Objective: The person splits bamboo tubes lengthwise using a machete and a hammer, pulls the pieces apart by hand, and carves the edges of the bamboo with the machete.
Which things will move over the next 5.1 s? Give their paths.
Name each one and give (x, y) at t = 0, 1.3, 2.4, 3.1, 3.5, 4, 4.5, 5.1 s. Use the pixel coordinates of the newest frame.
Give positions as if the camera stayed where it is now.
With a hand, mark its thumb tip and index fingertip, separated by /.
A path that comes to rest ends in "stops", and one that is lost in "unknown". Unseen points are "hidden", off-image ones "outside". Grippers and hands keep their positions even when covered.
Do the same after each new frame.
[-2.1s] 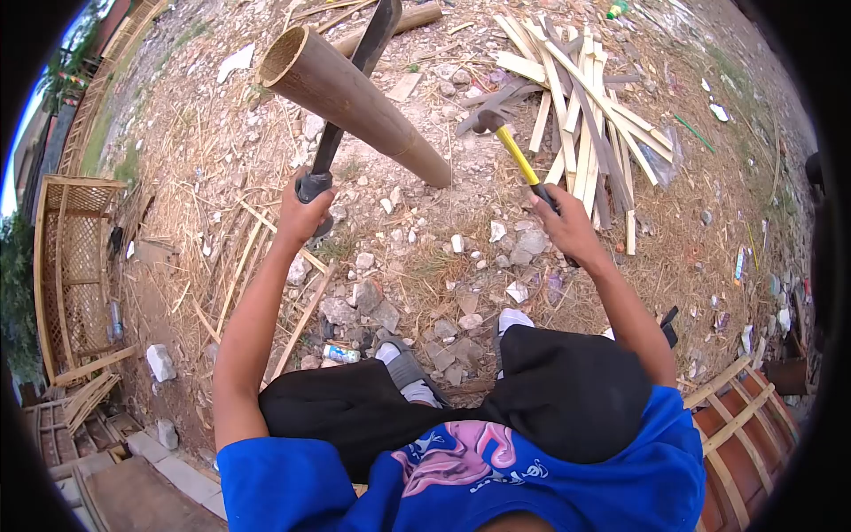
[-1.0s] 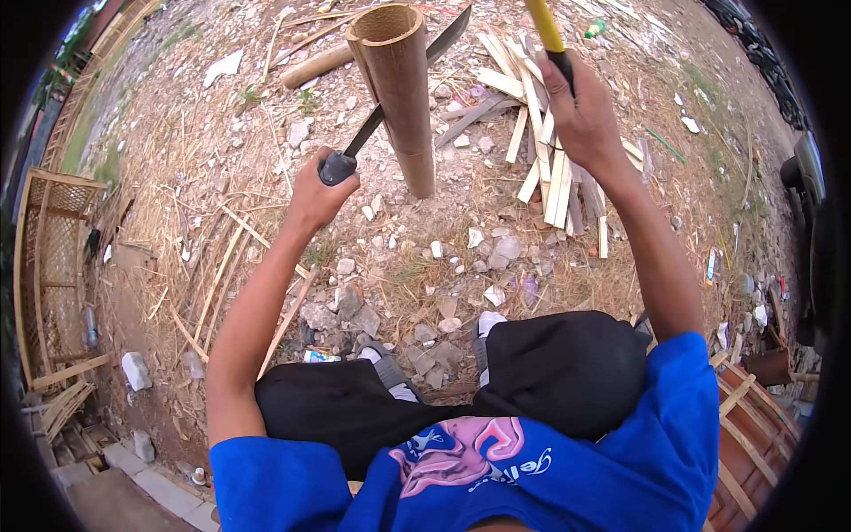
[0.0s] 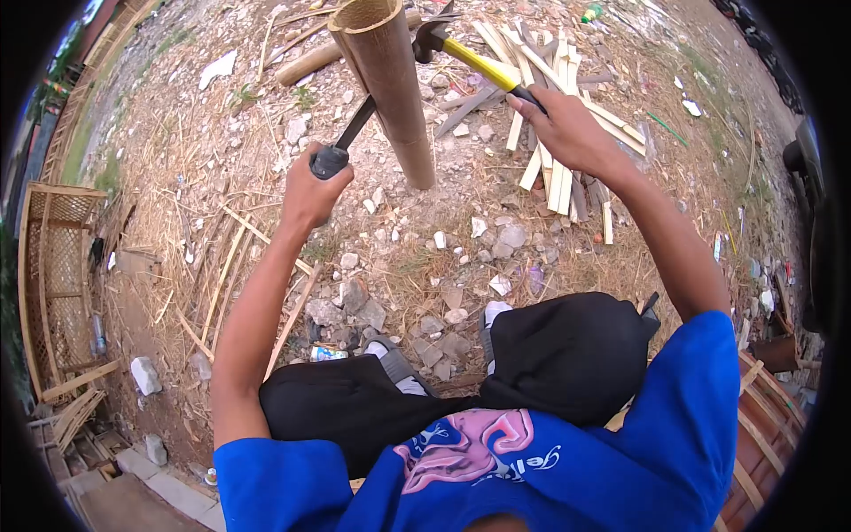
black-handled machete: (372, 100) (387, 114) (385, 117) (395, 121) (393, 123) (393, 125) (407, 131) (385, 114)
yellow-handled claw hammer: (484, 66) (472, 75) (565, 21) (496, 90) (495, 98) (497, 100) (491, 99) (536, 45)
thick bamboo section: (396, 96) (405, 103) (402, 103) (412, 103) (411, 103) (409, 104) (426, 107) (401, 98)
left hand: (349, 169)/(333, 164) (358, 182)/(341, 173) (353, 183)/(338, 178) (360, 185)/(342, 178) (360, 183)/(342, 175) (354, 188)/(339, 178) (367, 190)/(348, 181) (357, 176)/(340, 168)
right hand: (515, 98)/(527, 104) (501, 107)/(516, 117) (570, 40)/(558, 73) (517, 127)/(525, 140) (506, 131)/(515, 133) (514, 137)/(519, 143) (512, 130)/(528, 146) (539, 68)/(553, 96)

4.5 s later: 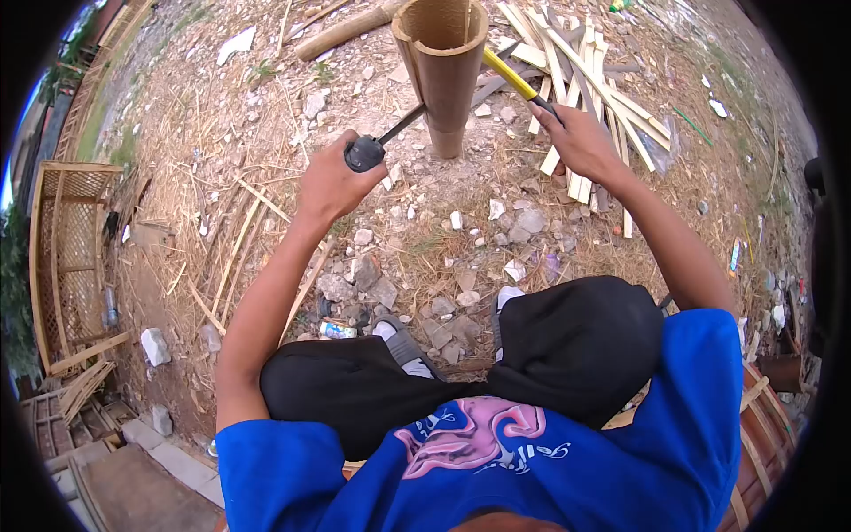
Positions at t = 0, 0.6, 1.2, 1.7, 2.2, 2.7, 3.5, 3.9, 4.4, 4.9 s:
black-handled machete: (424, 106) (403, 88) (406, 85) (410, 75) (419, 72) (422, 74) (416, 78) (416, 80) (415, 84) (412, 95)
yellow-handled claw hammer: (513, 78) (561, 23) (577, 27) (611, 40) (585, 34) (523, 52) (608, 41) (602, 65) (597, 37) (526, 41)
thick bamboo section: (445, 82) (419, 73) (426, 74) (433, 67) (444, 69) (445, 67) (440, 69) (441, 74) (435, 70) (418, 67)
left hand: (381, 165)/(362, 155) (371, 150)/(354, 142) (375, 145)/(357, 135) (385, 132)/(363, 123) (394, 128)/(377, 118) (395, 124)/(373, 116) (390, 131)/(369, 124) (393, 133)/(371, 124) (389, 138)/(369, 130) (384, 147)/(364, 138)
right hand: (533, 111)/(550, 129) (563, 47)/(578, 78) (567, 31)/(568, 65) outside/(599, 8) (550, 44)/(569, 61) (543, 54)/(557, 76) outside outside/(592, 35) (579, 5)/(586, 42) (535, 69)/(541, 97)

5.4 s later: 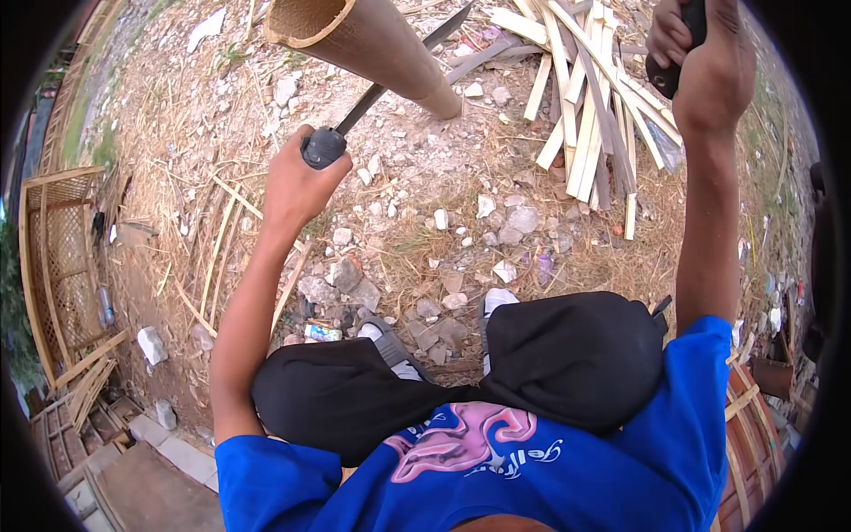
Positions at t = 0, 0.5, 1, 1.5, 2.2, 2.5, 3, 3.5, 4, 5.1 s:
black-handled machete: (380, 86) (395, 70) (409, 70) (404, 77) (400, 80) (397, 82) (422, 92) (436, 77) (426, 70) (426, 70)
yellow-handled claw hammer: (689, 27) (542, 80) (568, 43) (597, 44) (521, 88) (485, 95) (479, 89) (493, 77) (518, 53) (494, 79)
thick bamboo section: (383, 53) (417, 43) (449, 41) (441, 52) (431, 76) (425, 89) (477, 37) (488, 10) (450, 40) (451, 13)
left hand: (343, 159)/(325, 152) (350, 133)/(324, 114) (379, 124)/(343, 107) (381, 129)/(347, 116) (381, 135)/(344, 119) (386, 132)/(349, 116) (415, 145)/(381, 122) (427, 132)/(393, 111) (416, 129)/(383, 113) (418, 127)/(384, 111)

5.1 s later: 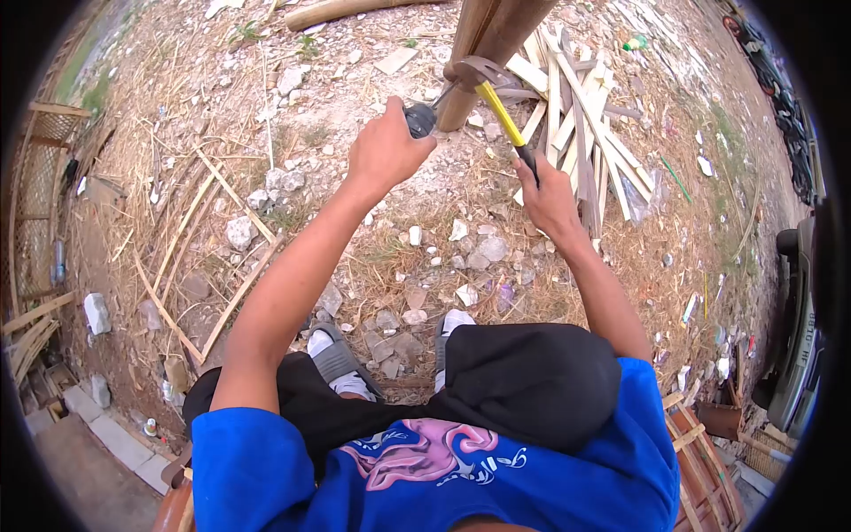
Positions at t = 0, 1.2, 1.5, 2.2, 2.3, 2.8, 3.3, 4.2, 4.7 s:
black-handled machete: (447, 92) (401, 105) (396, 109) (406, 87) (407, 89) (405, 98) (380, 116) stops
yellow-handled claw hammer: (501, 114) (688, 126) (565, 86) (604, 75) (519, 85) (526, 78) (488, 102) (515, 83) (621, 64)
thick bamboo section: (484, 48) (424, 72) (417, 76) (430, 68) (432, 68) (428, 74) (385, 69) (371, 64) (385, 72)
left hand: (427, 141)/(398, 120) (331, 150)/(321, 127) (330, 155)/(319, 131) (361, 140)/(349, 130) (362, 142)/(351, 133) (362, 150)/(345, 141) (341, 173)/(326, 160) stops
right hand: (517, 162)/(529, 170) (656, 166)/(615, 164) (570, 148)/(565, 163) (589, 108)/(573, 123) (532, 134)/(539, 148) (534, 127)/(539, 141) (503, 141)/(512, 154) (520, 134)/(524, 148) (574, 71)/(557, 91)

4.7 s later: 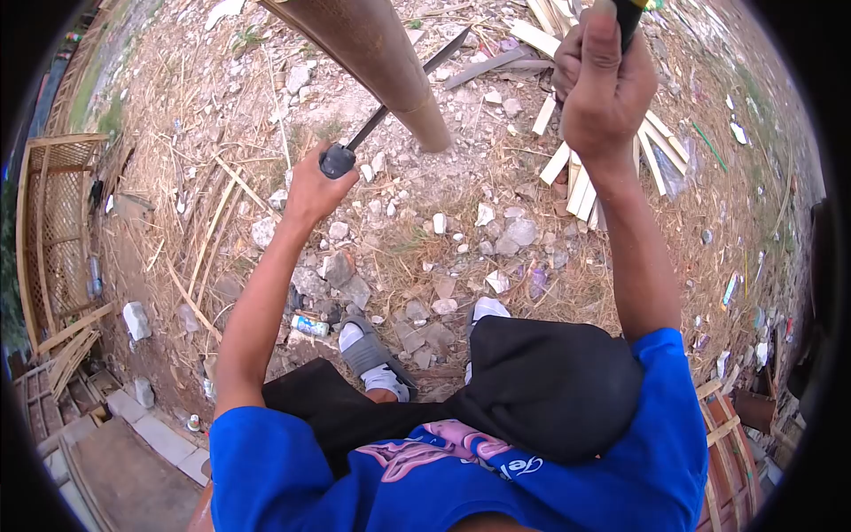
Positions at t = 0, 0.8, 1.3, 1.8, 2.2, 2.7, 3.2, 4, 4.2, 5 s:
black-handled machete: (384, 110) (480, 111) (458, 140) (445, 139) (448, 141) (474, 120) (330, 204) (340, 190) (329, 202) (274, 221)
yellow-handled claw hammer: (626, 16) (534, 61) (512, 96) (534, 149) (481, 117) (512, 172) stops
thick bamboo section: (379, 60) (401, 52) (369, 56) (331, 101) (321, 107) (330, 145) (338, 112) (463, 62) (420, 69) outside
bamboo half piece: hidden hidden hidden hidden hidden (223, 112) (342, 70) (290, 110) (323, 220) (323, 220)
left hand: (354, 170)/(339, 158) (383, 172)/(364, 157) (383, 184)/(364, 171) (388, 201)/(370, 182) (387, 199)/(368, 184) (393, 200)/(374, 179) (399, 196)/(382, 181) (417, 185)/(397, 182) (420, 192)/(396, 187) (390, 182)/(373, 177)
right hand: (569, 29)/(556, 56) (524, 106)/(529, 115) (527, 148)/(534, 160) (539, 189)/(542, 198) (490, 154)/(500, 161) (357, 256)/(378, 116) (299, 56)/(279, 29) outside outside unknown

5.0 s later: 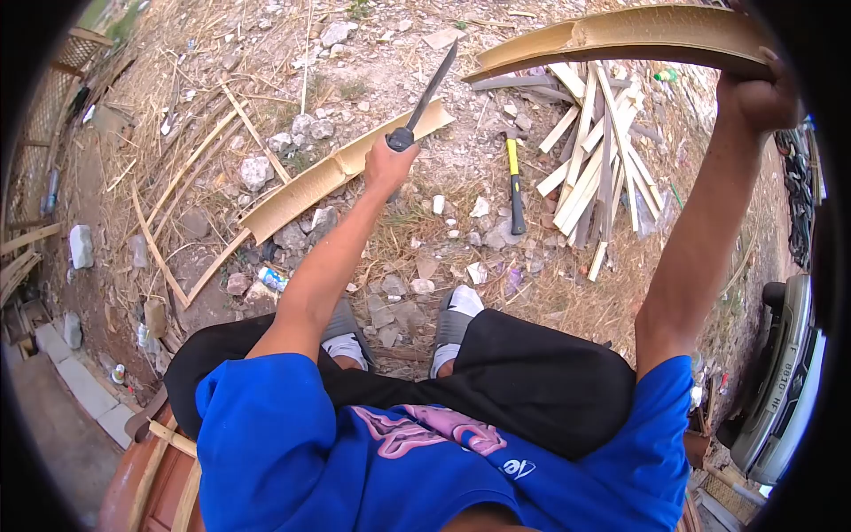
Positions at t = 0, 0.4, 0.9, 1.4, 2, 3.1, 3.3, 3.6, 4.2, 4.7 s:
black-handled machete: (423, 102) (368, 80) (330, 103) (320, 105) (320, 105) (320, 105) (320, 105) hidden hidden hidden
thick bamboo section: (618, 40) (573, 77) (575, 89) (572, 82) (565, 75) (522, 74) (523, 80) (517, 37) (499, 41) (498, 38)
bamboo half piece: (339, 166) (339, 166) (339, 166) (349, 163) (203, 117) (193, 173) stops
left hand: (414, 150)/(394, 143) (351, 126)/(327, 113) (320, 125)/(292, 107) (355, 151)/(351, 143) (200, 117)/(192, 105) (555, 61)/(550, 43) (551, 86)/(545, 59) (531, 45)/(529, 22) (499, 46)/(491, 24) (491, 39)/(485, 20)

